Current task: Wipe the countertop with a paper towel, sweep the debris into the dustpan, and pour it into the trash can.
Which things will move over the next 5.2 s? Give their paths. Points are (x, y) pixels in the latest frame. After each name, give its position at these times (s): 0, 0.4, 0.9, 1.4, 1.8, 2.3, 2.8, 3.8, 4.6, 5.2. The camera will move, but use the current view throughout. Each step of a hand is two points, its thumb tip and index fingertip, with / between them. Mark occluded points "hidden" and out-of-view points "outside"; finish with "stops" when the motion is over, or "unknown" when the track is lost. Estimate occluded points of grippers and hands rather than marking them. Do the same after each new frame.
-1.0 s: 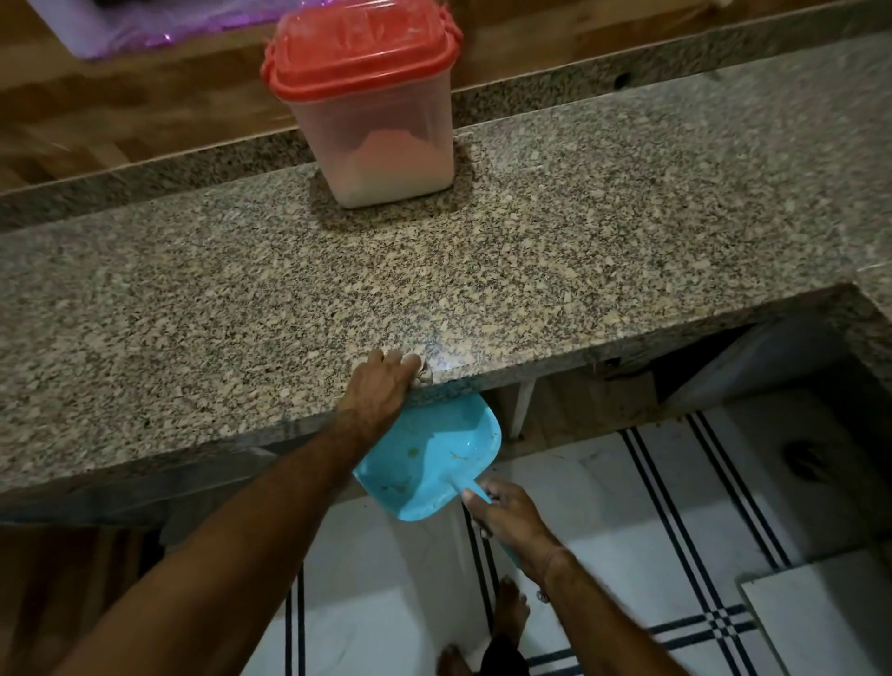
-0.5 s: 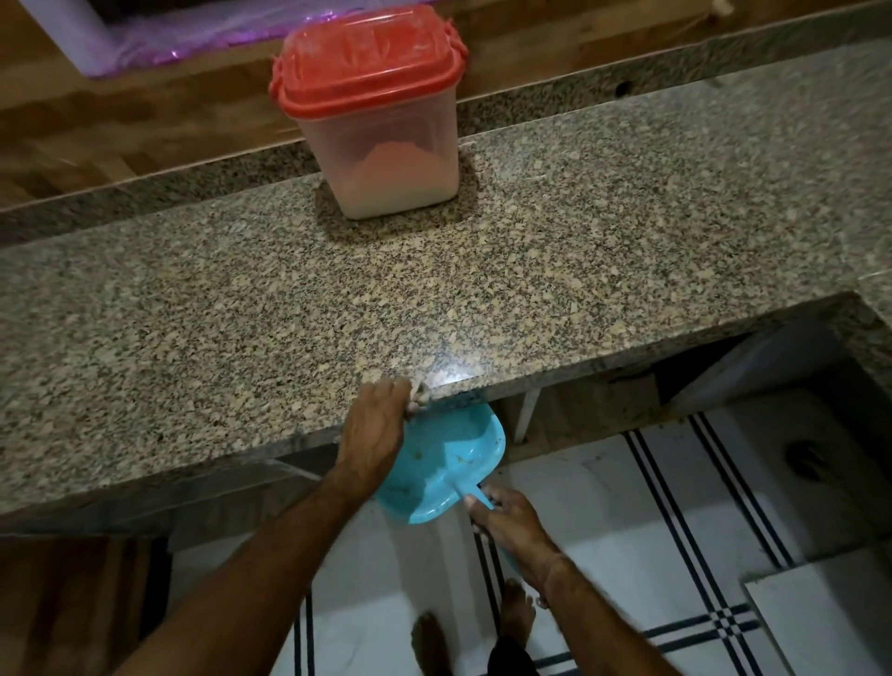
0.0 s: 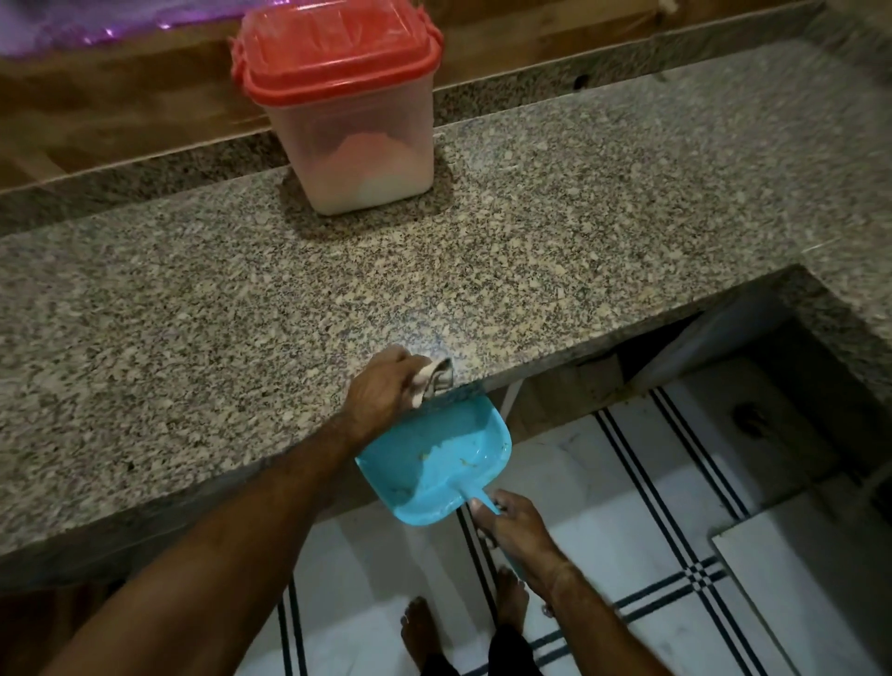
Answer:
blue plastic dustpan: (436, 459) (434, 459) (434, 453) (439, 460) (432, 471) (308, 573) outside outside outside outside
crumpled whitish paper towel: (429, 379) (420, 391) (402, 399) (413, 391) (401, 444) (198, 646) outside outside outside outside
left hand: (426, 372)/(426, 368) (411, 397)/(411, 383) (409, 401)/(399, 402) (405, 409)/(405, 400) (402, 452)/(397, 437) (219, 646)/(205, 647) outside outside outside outside
right hand: (474, 500)/(474, 512) (466, 510)/(466, 525) (453, 501)/(454, 516) (460, 511)/(463, 526) (445, 524)/(449, 543) (341, 624)/(345, 635) outside outside outside outside

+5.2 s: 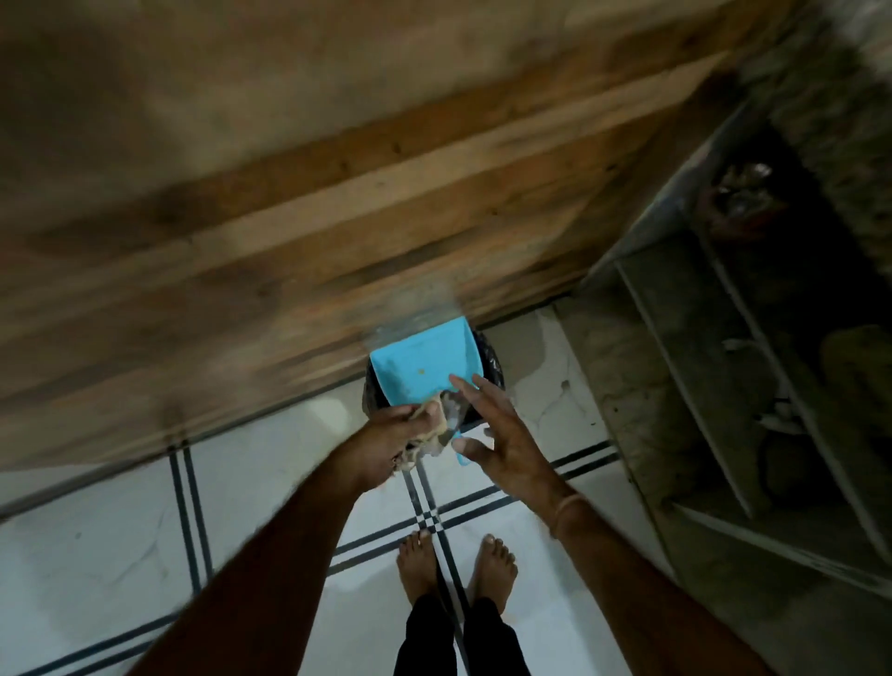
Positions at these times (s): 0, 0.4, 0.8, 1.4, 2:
crumpled whitish paper towel: (431, 426) (626, 520) hidden hidden outside
left hand: (438, 412)/(446, 414) (805, 463)/(654, 464) unknown
right hand: (446, 436)/(454, 385) (663, 516)/(690, 490) unknown

